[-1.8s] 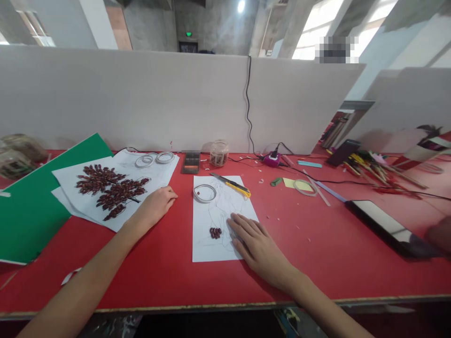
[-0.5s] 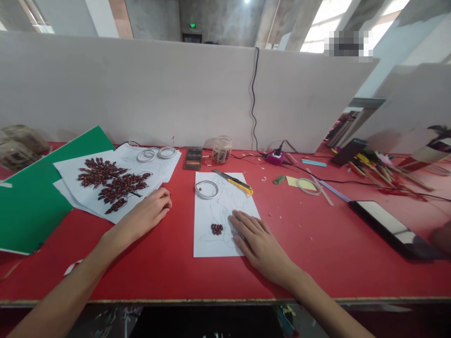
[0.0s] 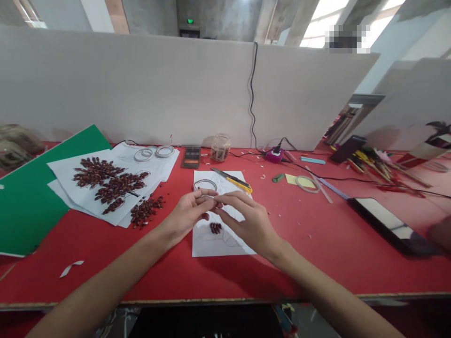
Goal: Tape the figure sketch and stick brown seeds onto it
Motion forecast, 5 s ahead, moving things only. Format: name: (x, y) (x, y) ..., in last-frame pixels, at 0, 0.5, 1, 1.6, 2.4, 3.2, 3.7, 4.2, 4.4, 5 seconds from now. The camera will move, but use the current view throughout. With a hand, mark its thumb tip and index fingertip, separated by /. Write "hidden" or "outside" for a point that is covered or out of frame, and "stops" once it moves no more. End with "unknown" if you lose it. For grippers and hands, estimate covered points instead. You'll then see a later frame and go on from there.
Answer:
brown seed: (217, 204) (214, 206) (200, 235) hidden hidden (201, 236) stops
brown seed: hidden hidden hidden hidden hidden hidden hidden (194, 200) (206, 205) (206, 207)
left hand: (218, 198)/(218, 194) (208, 202)/(210, 200) (190, 222)/(200, 214) (201, 255)/(208, 214) (201, 255)/(207, 215) (161, 199)/(165, 202) (168, 196)/(169, 202) (195, 200)/(192, 199) (209, 204)/(205, 201) (210, 210)/(208, 203)
right hand: (220, 210)/(214, 201) (216, 209)/(214, 208) (202, 233)/(207, 237) (201, 233)/(202, 236) (202, 235)/(202, 238) (239, 192)/(232, 192) (237, 194)/(230, 194) (226, 204)/(217, 199) (213, 210)/(206, 204) (211, 211)/(207, 210)

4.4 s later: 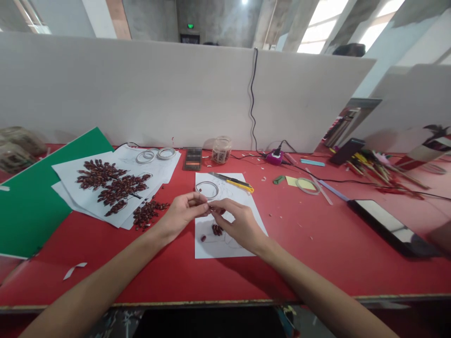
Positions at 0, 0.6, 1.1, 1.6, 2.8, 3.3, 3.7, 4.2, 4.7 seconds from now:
brown seed: (209, 207) (209, 209) (207, 234) (207, 235) hidden hidden hidden (207, 239) (207, 239)
left hand: (212, 206)/(208, 203) (213, 212)/(210, 205) (198, 228)/(204, 228) (200, 237)/(206, 234) (202, 240)/(204, 243) (203, 240)/(201, 244) (203, 240)/(201, 243) (199, 234)/(202, 235) (157, 204)/(163, 205)
right hand: (216, 212)/(208, 206) (214, 213)/(210, 212) (213, 231)/(209, 237) (212, 234)/(209, 238) (211, 238)/(208, 244) (211, 237)/(208, 241) (210, 236)/(210, 246) (220, 225)/(216, 233) (238, 189)/(233, 190)

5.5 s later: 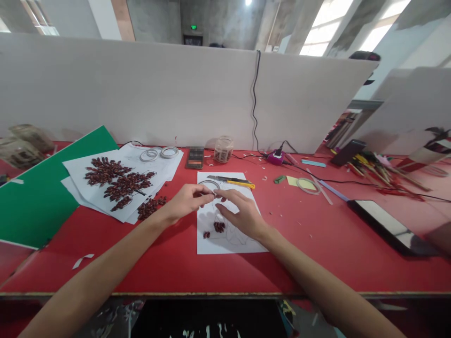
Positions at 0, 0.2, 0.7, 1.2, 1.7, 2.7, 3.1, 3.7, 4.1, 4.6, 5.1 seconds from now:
brown seed: (214, 194) (216, 198) (216, 202) (215, 202) (216, 206) (209, 234) stops
left hand: (215, 198)/(213, 201) (220, 200)/(219, 203) (215, 203)/(218, 205) (215, 203)/(215, 207) (216, 204)/(215, 213) (208, 235)/(212, 235) (208, 235)/(210, 239) (164, 197)/(169, 198) (169, 197)/(171, 202) (172, 201)/(175, 205) (216, 204)/(216, 205)
right hand: (221, 203)/(215, 191) (218, 203)/(212, 197) (216, 205)/(213, 200) (217, 205)/(214, 200) (218, 210)/(216, 206) (214, 234)/(212, 235) (214, 234)/(214, 240) (233, 207)/(225, 206) (233, 199)/(226, 200) (231, 202)/(223, 202) (226, 209)/(217, 199)

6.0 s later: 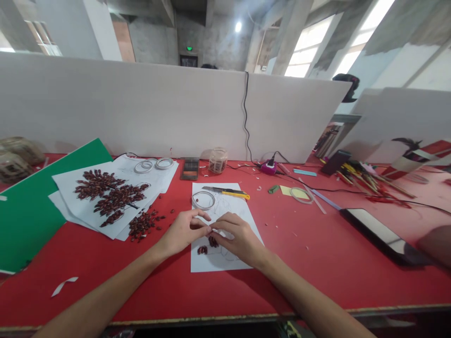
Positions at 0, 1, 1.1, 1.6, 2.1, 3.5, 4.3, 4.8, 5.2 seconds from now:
brown seed: (211, 228) (208, 248) (208, 249) (208, 249) (208, 249) (208, 249) (208, 249) hidden hidden
brown seed: hidden hidden hidden hidden hidden (215, 228) (210, 249) (212, 250) hidden
left hand: (213, 228)/(209, 221) (196, 220)/(198, 222) (196, 220)/(199, 221) (147, 196)/(150, 197) (162, 206)/(161, 212) (210, 220)/(210, 224) (204, 230)/(208, 234) (206, 252)/(210, 256) (207, 253)/(214, 251)
right hand: (213, 232)/(209, 231) (214, 247)/(209, 244) (217, 248)/(209, 249) (218, 254)/(204, 252) (223, 233)/(212, 229) (218, 231)/(214, 227) (221, 252)/(210, 250) (220, 257)/(212, 257) (227, 241)/(215, 237)

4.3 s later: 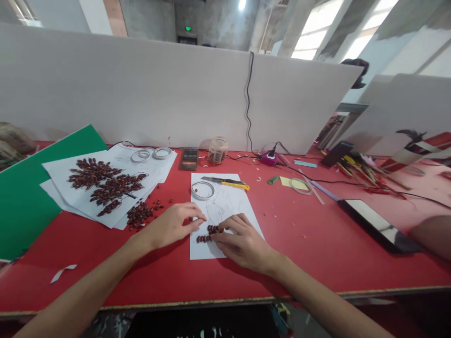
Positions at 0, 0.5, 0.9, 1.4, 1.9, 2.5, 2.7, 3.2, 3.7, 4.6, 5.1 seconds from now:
left hand: (204, 219)/(208, 224) (206, 240)/(210, 244) (206, 242)/(213, 240) (205, 242)/(217, 238) (210, 240)/(213, 240) (209, 240)/(216, 240) (213, 241)/(216, 243) (213, 241)/(215, 245) (210, 241)/(211, 243) (214, 247)/(211, 245) (168, 214)/(174, 216)
right hand: (221, 241)/(210, 239) (219, 246)/(212, 245) (227, 230)/(215, 226) (225, 240)/(206, 229) (223, 240)/(205, 229) (225, 235)/(209, 222) (224, 238)/(206, 229) (225, 238)/(205, 228) (221, 235)/(208, 231) (215, 234)/(208, 236) (221, 222)/(212, 217)

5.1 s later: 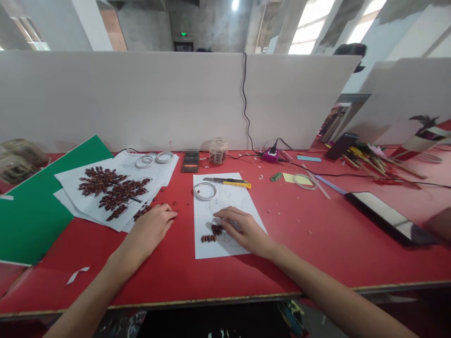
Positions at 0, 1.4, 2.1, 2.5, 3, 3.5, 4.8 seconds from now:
left hand: (172, 216)/(179, 218) (215, 215)/(214, 219) (203, 208)/(204, 213) (203, 209)/(204, 213) (214, 239)/(220, 220) (217, 243)/(223, 222) (238, 219)/(234, 202)
right hand: (224, 221)/(214, 217) (223, 234)/(222, 232) (222, 239)/(218, 234) (227, 244)/(220, 245) (225, 247)/(217, 246) (226, 253)/(212, 249) (234, 192)/(229, 185)

